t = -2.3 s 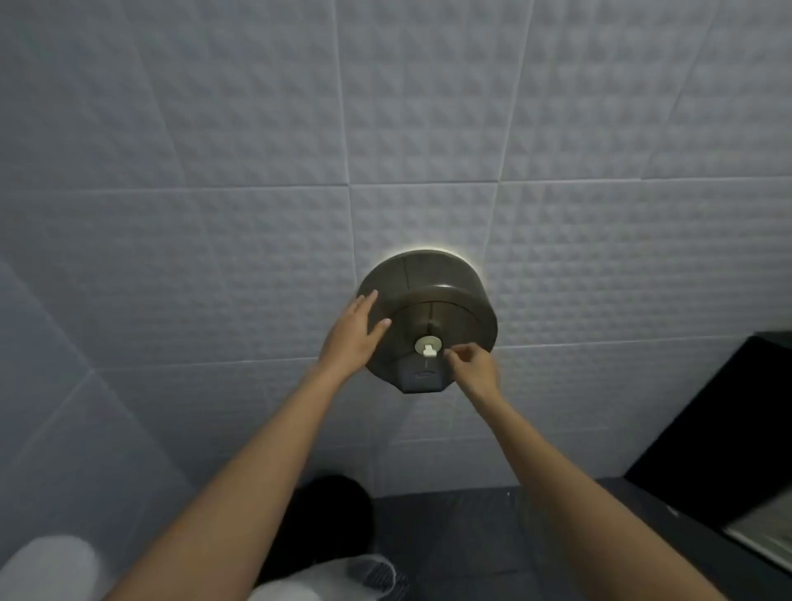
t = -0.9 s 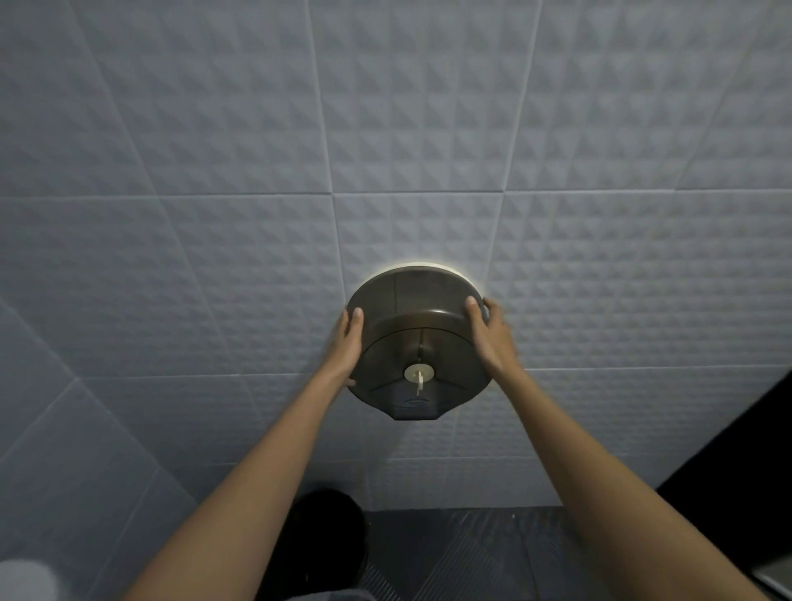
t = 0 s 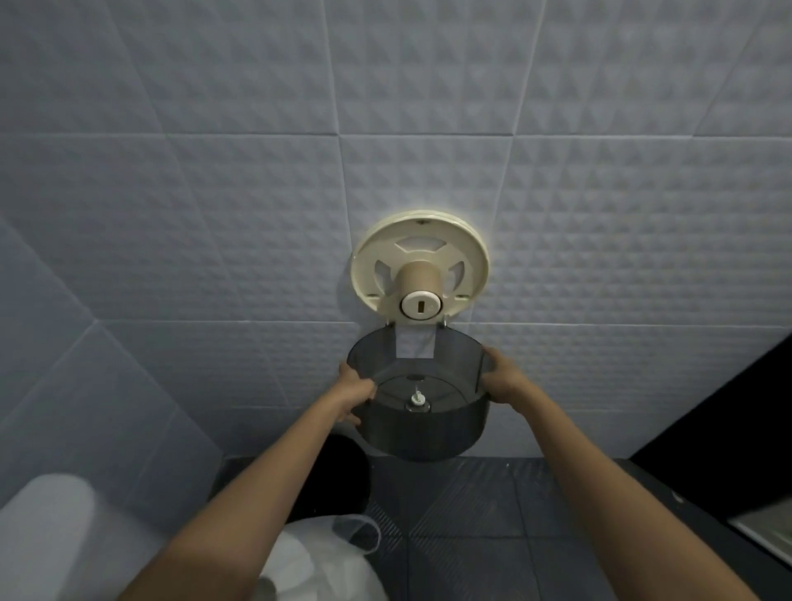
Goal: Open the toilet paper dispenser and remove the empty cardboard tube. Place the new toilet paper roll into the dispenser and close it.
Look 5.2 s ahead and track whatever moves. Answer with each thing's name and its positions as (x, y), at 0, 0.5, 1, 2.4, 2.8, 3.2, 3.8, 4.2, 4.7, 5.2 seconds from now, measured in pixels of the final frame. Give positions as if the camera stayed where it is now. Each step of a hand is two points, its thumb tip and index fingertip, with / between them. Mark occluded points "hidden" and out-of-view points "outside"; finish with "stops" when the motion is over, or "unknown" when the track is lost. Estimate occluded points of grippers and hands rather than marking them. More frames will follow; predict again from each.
smoky gray dispenser cover: (418, 394) (416, 398) (417, 396) (437, 377) stops
brown cardboard tube: (421, 280) (421, 280) (421, 280) (338, 396) (308, 472) (342, 491) (329, 494) stops
translucent white plastic bag: (328, 558) (328, 558) (328, 558) (328, 558) (328, 558) (328, 558) (328, 558) (328, 558) (265, 586) (252, 578)
left hand: (373, 392)/(347, 369) (373, 421)/(345, 382) (381, 420)/(347, 382) (251, 519)/(243, 496) (237, 582)/(224, 567) (262, 576)/(250, 554) (260, 576)/(247, 553) outside/(248, 575) (342, 567)/(335, 522) (269, 537)/(269, 535)
right hand: (479, 380)/(479, 353) (474, 422)/(492, 383) (472, 428)/(491, 389) (333, 399)/(348, 400) (295, 467)/(310, 468) (331, 485)/(348, 486) (323, 501)/(319, 499) (339, 564)/(337, 567) outside outside

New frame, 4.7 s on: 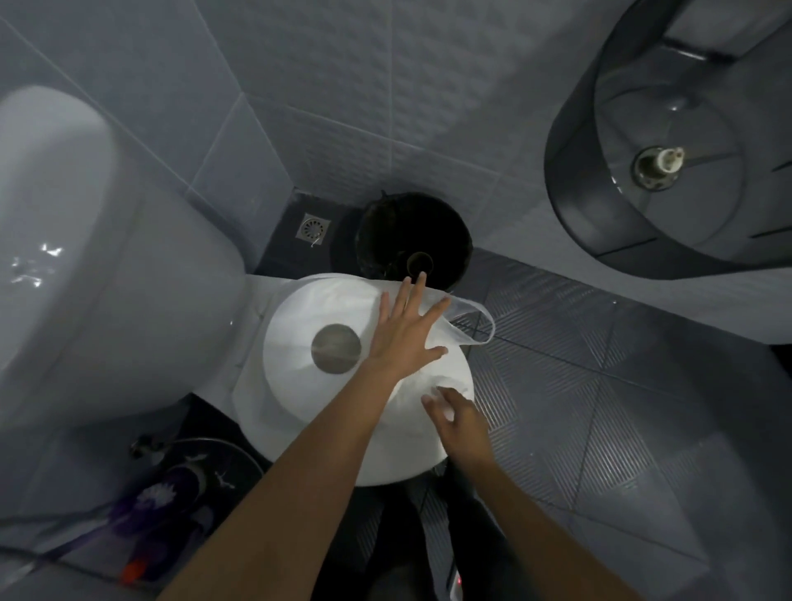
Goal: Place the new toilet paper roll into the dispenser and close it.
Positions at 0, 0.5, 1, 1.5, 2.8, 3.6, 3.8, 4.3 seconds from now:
large white toilet paper roll: (335, 349) (335, 349) (335, 349) (341, 348) (389, 353) (444, 342) (456, 344) (508, 350)
translucent white plastic bag: (396, 366) (374, 353) (368, 363) (333, 354) (305, 328) (348, 370) stops
left hand: (444, 348)/(444, 297) (360, 286)/(359, 284) (362, 315)/(372, 275) (346, 362)/(340, 279) (313, 316)/(317, 326) (336, 335)/(310, 303) (370, 357)/(366, 330) (370, 393)/(351, 337)
right hand: (426, 397)/(435, 390) (375, 405)/(378, 419) (403, 375)/(416, 377) (363, 350)/(408, 329) (401, 347)/(458, 325) (461, 340)/(514, 328) (473, 342)/(525, 332) (534, 358)/(556, 339)

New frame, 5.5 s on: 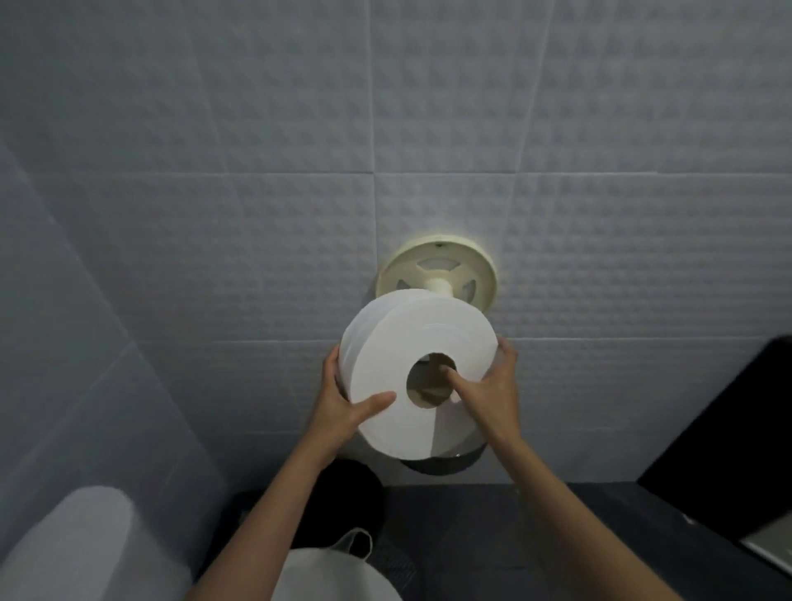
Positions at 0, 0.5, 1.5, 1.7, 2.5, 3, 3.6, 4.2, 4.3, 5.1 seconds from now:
smoky gray dispenser cover: (443, 463) (443, 463) (443, 463) (443, 463) (443, 463) (443, 463) (438, 412) (433, 413) stops
large white toilet paper roll: (423, 374) (447, 343) (443, 317) (442, 306) stops
left hand: (395, 399)/(350, 342) (437, 351)/(390, 298) (435, 329)/(402, 272) (432, 319)/(403, 263) (420, 327)/(383, 299) (425, 465)/(421, 445) (420, 404)/(418, 406) (424, 382)/(429, 385) (414, 389)/(426, 391) (409, 413)/(429, 393)
right hand: (441, 368)/(491, 333) (462, 334)/(495, 296) (459, 320)/(491, 281) (457, 308)/(487, 273) (468, 300)/(490, 276) (463, 421)/(469, 402) (451, 441)/(472, 383) (455, 446)/(460, 387) (452, 447)/(460, 387) (450, 450)/(459, 394)

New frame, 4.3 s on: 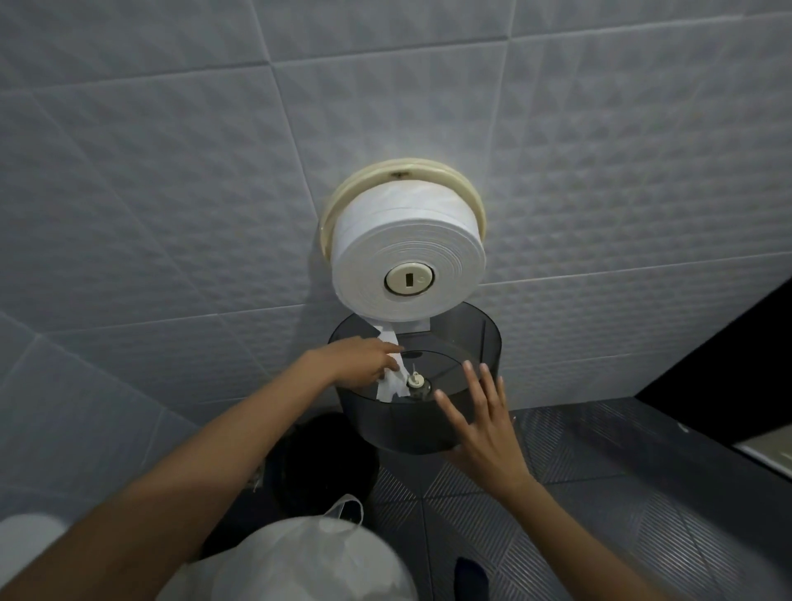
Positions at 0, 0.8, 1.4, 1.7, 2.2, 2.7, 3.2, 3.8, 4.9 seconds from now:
smoky gray dispenser cover: (416, 379) (416, 379) (418, 382) (419, 384) (418, 384) (417, 383) (419, 372) (410, 282) (415, 261)
left hand: (383, 372)/(399, 369) (381, 397)/(406, 366) (419, 363)/(402, 343) (439, 365)/(418, 338) (440, 371)/(423, 347) (442, 363)/(424, 335) (389, 351)/(390, 333) (379, 312)/(340, 239) (359, 262)/(337, 203)
right hand: (433, 443)/(437, 379) (431, 444)/(436, 388) (432, 442)/(432, 392) (442, 441)/(431, 396) (439, 446)/(428, 400) (439, 441)/(432, 397) (435, 440)/(437, 359) (441, 291)/(462, 229) (430, 293)/(434, 277)

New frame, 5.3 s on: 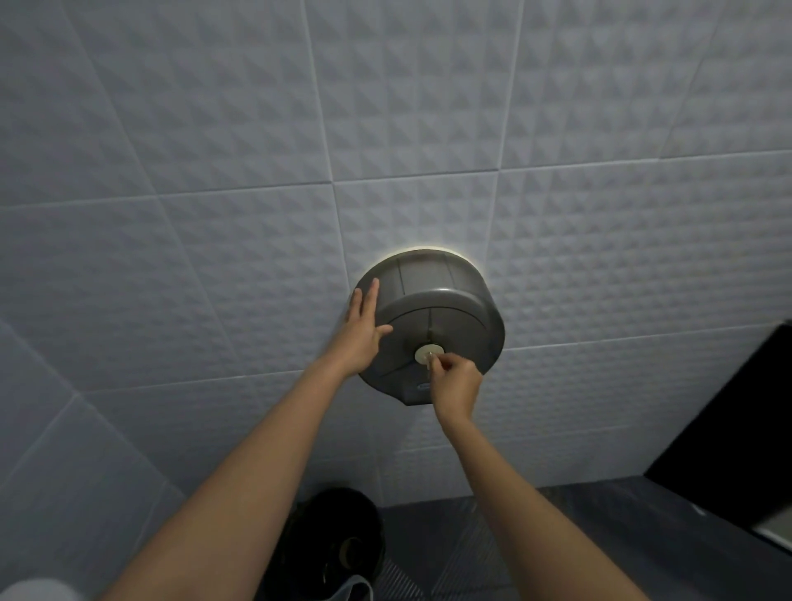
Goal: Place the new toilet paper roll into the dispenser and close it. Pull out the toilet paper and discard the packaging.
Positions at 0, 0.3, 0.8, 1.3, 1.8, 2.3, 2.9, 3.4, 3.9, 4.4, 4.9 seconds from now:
left hand: (385, 327)/(372, 279) (383, 327)/(371, 277) (388, 322)/(369, 282) (385, 391)/(356, 371) (403, 403)/(411, 393) (402, 401)/(419, 387) (398, 429)/(421, 418) (419, 473)/(442, 469) (408, 484)/(421, 483) (418, 486)/(429, 485) (380, 542)/(372, 524)
right hand: (436, 357)/(432, 361) (433, 363)/(429, 368) (457, 387)/(468, 396) (452, 385)/(455, 368) (455, 383)/(453, 368) (455, 383)/(453, 369) (452, 388)/(451, 375) (407, 422)/(413, 409) (453, 436)/(446, 444) (463, 471)/(457, 464) (427, 495)/(438, 477)

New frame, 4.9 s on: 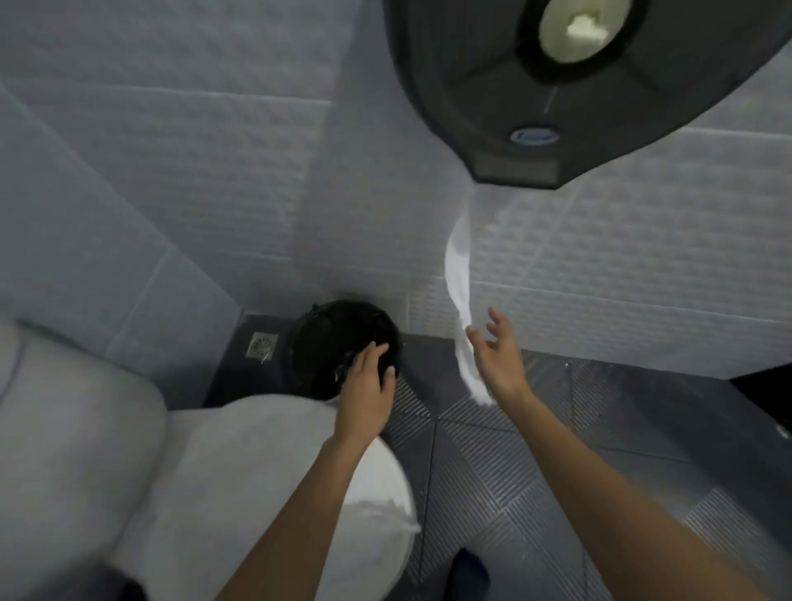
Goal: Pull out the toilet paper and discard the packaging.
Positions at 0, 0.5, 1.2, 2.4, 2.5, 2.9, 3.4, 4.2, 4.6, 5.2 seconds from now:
translucent white plastic bag: (278, 489) (278, 489) (272, 486) (273, 461) (276, 459) (289, 449) (278, 430) (321, 415) (324, 374) (321, 419)
left hand: (390, 366)/(386, 343) (251, 466)/(224, 435) (216, 539)/(231, 517) (224, 477)/(221, 472) (226, 479)/(225, 464) (251, 513)/(240, 466) (235, 452)/(236, 425) (240, 423)/(242, 406) (253, 434)/(246, 409) (253, 435)/(246, 409)
right hand: (470, 329)/(490, 311) (305, 493)/(335, 441) (338, 503)/(334, 479) (284, 488)/(268, 434) (295, 478)/(276, 423) (310, 445)/(307, 409) (259, 421)/(280, 393) (316, 376)/(310, 355) (305, 388)/(322, 369) (300, 431)/(314, 400)

